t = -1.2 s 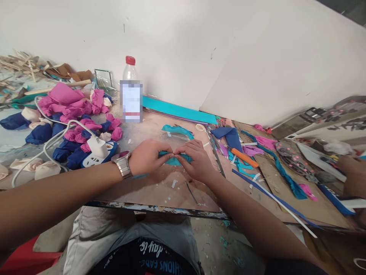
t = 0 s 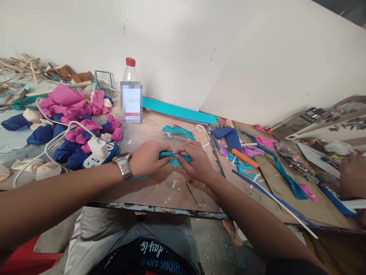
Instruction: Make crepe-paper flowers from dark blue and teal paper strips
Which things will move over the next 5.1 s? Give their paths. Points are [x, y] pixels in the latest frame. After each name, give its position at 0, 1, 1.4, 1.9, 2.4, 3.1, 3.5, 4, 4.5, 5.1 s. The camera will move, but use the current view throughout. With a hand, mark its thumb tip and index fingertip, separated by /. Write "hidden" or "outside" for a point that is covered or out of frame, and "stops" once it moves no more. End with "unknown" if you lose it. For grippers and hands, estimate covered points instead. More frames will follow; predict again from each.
left hand: [173, 158]/[172, 158] [172, 158]/[169, 160] [172, 157]/[172, 159] [172, 157]/[170, 160] [172, 158]/[171, 163] [176, 157]/[168, 162] [176, 156]/[165, 164] [176, 156]/[172, 162] [172, 157]/[174, 161] [175, 155]/[171, 160]

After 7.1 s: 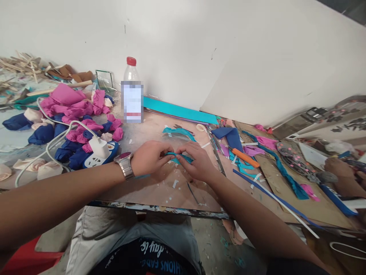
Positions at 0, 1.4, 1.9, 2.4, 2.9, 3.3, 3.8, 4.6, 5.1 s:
left hand: [175, 156]/[172, 158] [175, 156]/[173, 159] [175, 157]/[173, 159] [178, 158]/[166, 162] [177, 156]/[169, 162] [176, 157]/[170, 164] [174, 155]/[174, 163] [175, 154]/[174, 156] [179, 152]/[174, 163]

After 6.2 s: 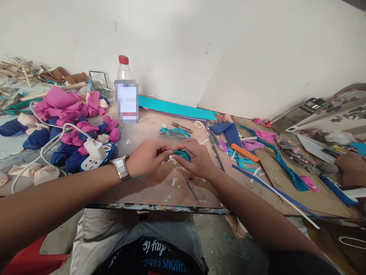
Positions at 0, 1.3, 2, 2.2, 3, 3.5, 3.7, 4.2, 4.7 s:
left hand: [173, 152]/[168, 160] [173, 154]/[170, 157] [180, 153]/[173, 162] [175, 154]/[171, 158] [172, 149]/[171, 149] [172, 151]/[175, 148] stops

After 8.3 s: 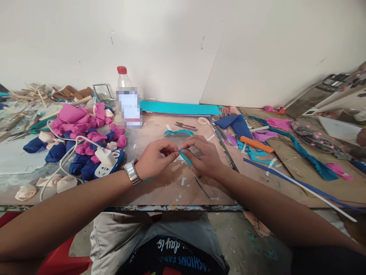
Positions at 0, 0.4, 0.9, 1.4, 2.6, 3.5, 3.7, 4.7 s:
left hand: [180, 152]/[177, 155] [181, 150]/[179, 149] [179, 148]/[178, 150] [182, 151]/[179, 152] [181, 151]/[184, 148] [181, 151]/[181, 152] stops

